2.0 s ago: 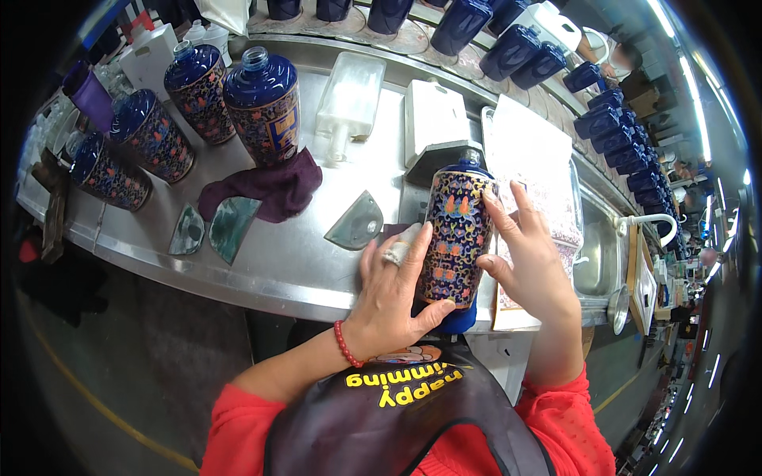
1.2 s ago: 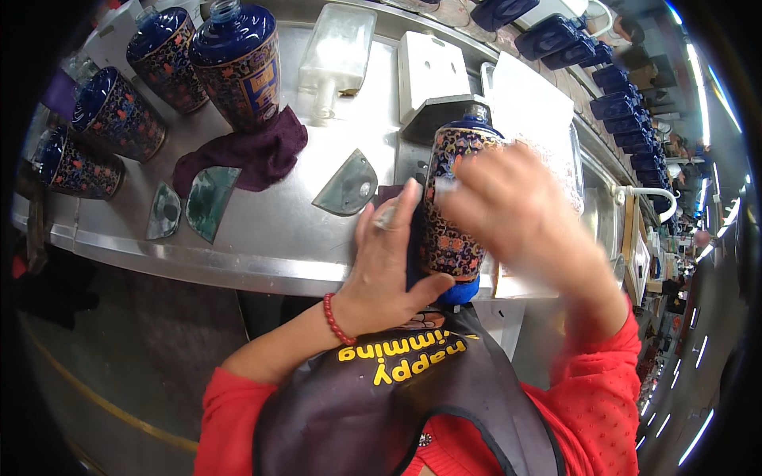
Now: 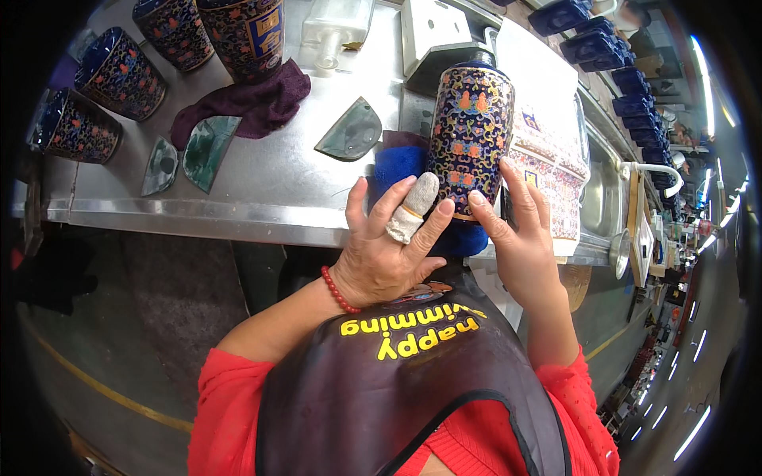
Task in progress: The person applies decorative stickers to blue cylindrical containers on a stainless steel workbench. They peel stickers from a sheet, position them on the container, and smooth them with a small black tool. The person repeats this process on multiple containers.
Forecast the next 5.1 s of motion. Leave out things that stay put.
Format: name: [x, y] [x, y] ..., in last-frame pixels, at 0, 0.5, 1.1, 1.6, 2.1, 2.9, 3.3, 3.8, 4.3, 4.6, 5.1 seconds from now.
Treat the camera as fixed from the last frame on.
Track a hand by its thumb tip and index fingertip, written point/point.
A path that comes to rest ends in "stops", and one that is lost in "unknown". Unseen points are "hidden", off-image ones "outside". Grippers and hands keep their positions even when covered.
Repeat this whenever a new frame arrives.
left hand: [445, 263]/[448, 202] [444, 270]/[440, 202] [445, 266]/[432, 179] [467, 232]/[446, 130] [489, 174]/[454, 76] [490, 161]/[461, 73] [488, 163]/[456, 74] [484, 170]/[447, 79] [497, 170]/[476, 86] [501, 169]/[480, 88] [504, 174]/[487, 92]
right hand: [495, 225]/[468, 198] [494, 226]/[466, 196] [497, 221]/[481, 183] [488, 228]/[477, 190] [487, 229]/[477, 192] [483, 227]/[478, 192] [484, 228]/[477, 193] [512, 183]/[500, 135] [496, 141]/[500, 87] stops

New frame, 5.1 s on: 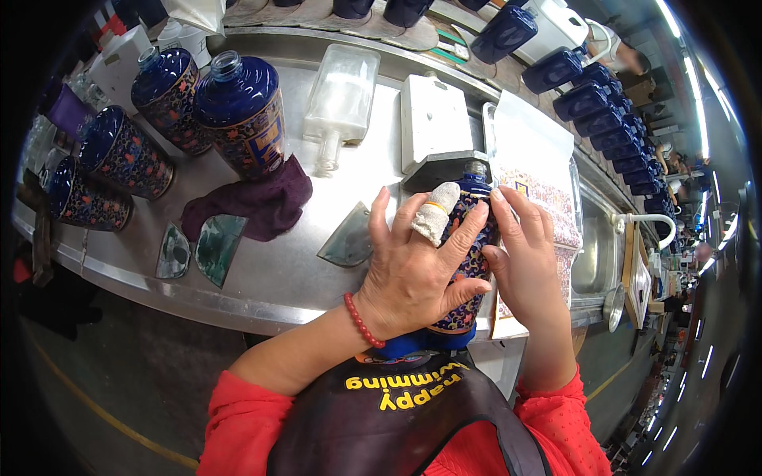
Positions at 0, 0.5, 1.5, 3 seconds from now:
left hand: [490, 287]/[479, 207] [488, 290]/[475, 207] [482, 288]/[460, 196] [482, 284]/[456, 196]
right hand: [486, 247]/[490, 198] [486, 247]/[484, 199] [486, 247]/[484, 199] [512, 224]/[488, 194]

